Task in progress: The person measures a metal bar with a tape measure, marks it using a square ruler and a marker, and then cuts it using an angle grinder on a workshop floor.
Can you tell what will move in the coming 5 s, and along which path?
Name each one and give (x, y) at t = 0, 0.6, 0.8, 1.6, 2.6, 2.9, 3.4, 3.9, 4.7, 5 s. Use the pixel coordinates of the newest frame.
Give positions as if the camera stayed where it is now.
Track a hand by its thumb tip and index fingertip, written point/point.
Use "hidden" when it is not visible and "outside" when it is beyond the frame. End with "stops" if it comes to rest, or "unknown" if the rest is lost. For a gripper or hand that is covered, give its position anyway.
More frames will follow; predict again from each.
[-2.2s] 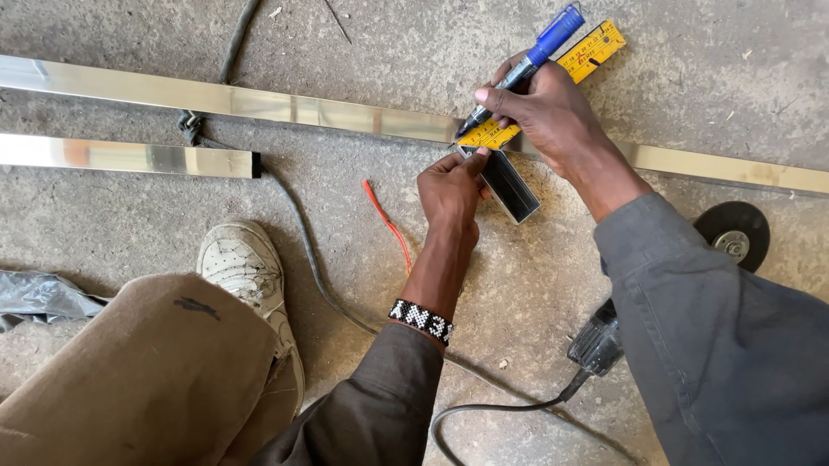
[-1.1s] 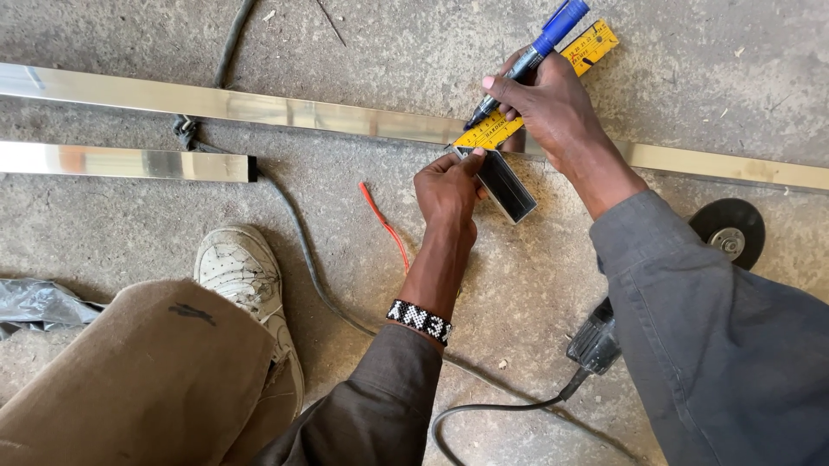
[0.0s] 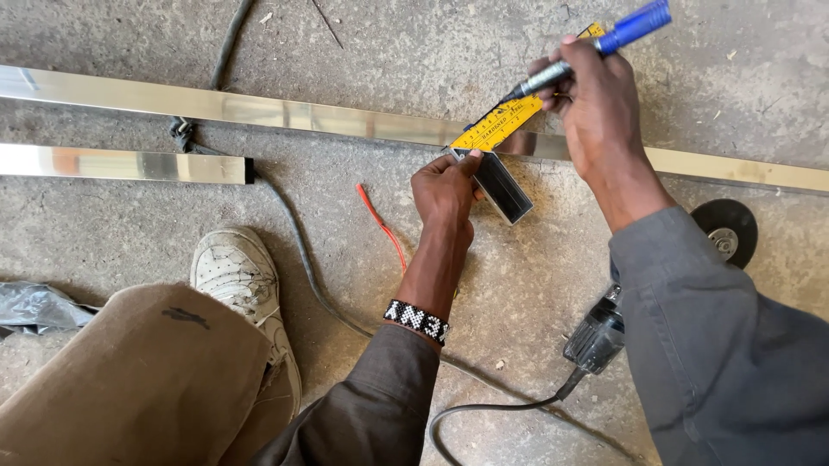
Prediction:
yellow try square with black handle: (505, 120) (543, 120) (606, 125) (652, 138) (632, 107) (475, 36) (462, 57) (490, 73) (480, 66) (480, 65)
black-barrelled marker pen: (570, 63) (569, 190) (571, 178) (614, 186) (556, 183) (490, 149) (530, 178) (612, 143) (572, 118) (561, 121)
blue marker cap: (637, 26) (574, 150) (583, 138) (630, 142) (549, 157) (489, 114) (553, 138) (660, 109) (623, 135) (602, 139)
long shiny metal bar: (412, 129) (412, 129) (412, 129) (432, 144) (473, 87) stops
left hand: (481, 158)/(473, 167) (504, 147)/(501, 156) (522, 123)/(503, 96) (364, 159)/(393, 126) (470, 46)/(460, 38) (499, 79)/(485, 113) (401, 130)/(437, 106) (430, 141)/(467, 126) (429, 139)/(462, 109) (431, 137)/(462, 109)
right hand: (569, 44)/(562, 54) (531, 188)/(526, 177) (528, 178)/(529, 160) (575, 181)/(574, 182) (527, 198)/(540, 207) (457, 158)/(466, 146) (504, 171)/(500, 160) (583, 128)/(583, 118) (574, 109)/(561, 102) (557, 113)/(547, 102)

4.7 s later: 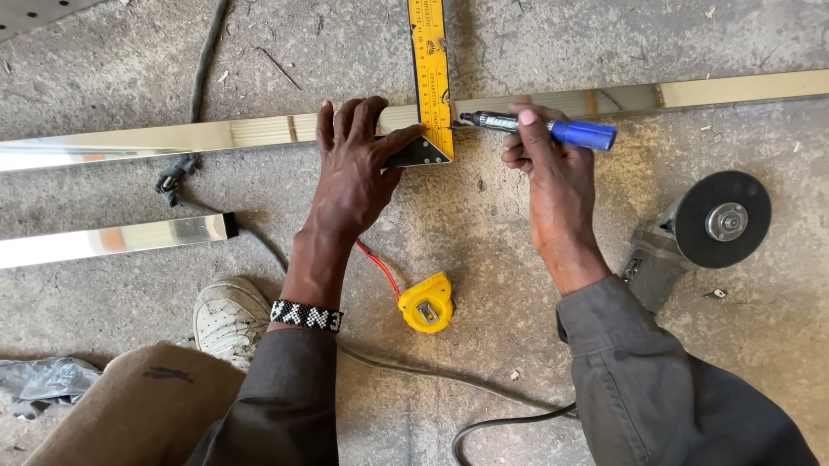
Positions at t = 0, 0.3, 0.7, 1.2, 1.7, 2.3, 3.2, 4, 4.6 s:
yellow try square with black handle: (433, 85) (432, 85) (432, 85) (413, 84) (371, 90) (368, 138) (379, 122) stops
black-barrelled marker pen: (528, 126) (518, 130) (516, 141) (536, 95) (540, 102) (548, 123) (533, 110) (505, 136) (520, 155)
blue marker cap: (584, 135) (564, 142) (555, 143) (529, 141) (530, 157) (538, 174) (591, 122) (557, 132) (565, 147)
long shiny metal bar: (409, 118) (409, 118) (409, 118) (410, 119) (426, 135) (422, 152) (414, 152) stops
left hand: (397, 165)/(423, 131) (399, 164)/(423, 131) (401, 163)/(424, 132) (384, 163)/(399, 130) (391, 177)/(383, 147) (410, 196)/(423, 174) (432, 181)/(429, 164) (439, 180)/(434, 167) (437, 180)/(433, 169)
right hand: (527, 117)/(515, 110) (511, 124)/(502, 112) (495, 139)/(489, 128) (509, 122)/(517, 98) (512, 139)/(524, 131) (512, 163)/(522, 138) (529, 106)/(506, 92) (495, 130)/(479, 124) (508, 154)/(495, 150)

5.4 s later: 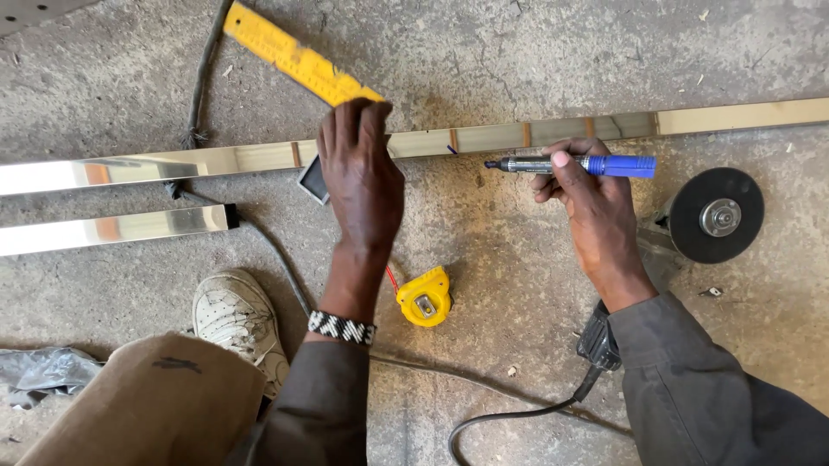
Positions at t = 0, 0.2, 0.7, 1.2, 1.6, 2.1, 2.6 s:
yellow try square with black handle: (330, 84) (305, 52) (316, 66) stops
black-barrelled marker pen: (560, 164) (567, 155) (480, 126) (483, 117) (481, 113) (505, 139) (511, 146)
blue marker cap: (623, 166) (627, 170) (523, 179) (547, 166) (552, 162) (628, 113) (574, 125)
left hand: (359, 134)/(387, 115) (339, 136)/(365, 82) (487, 121)/(490, 118) (527, 131)/(508, 115) (533, 137)/(514, 115) (486, 176)/(493, 154) (484, 174)/(501, 160)
right hand: (560, 162)/(549, 159) (559, 159)/(559, 144) (522, 199)/(525, 161) (537, 178)/(542, 160) (536, 173)/(545, 154) (611, 136)/(617, 102) (568, 141)/(551, 110)

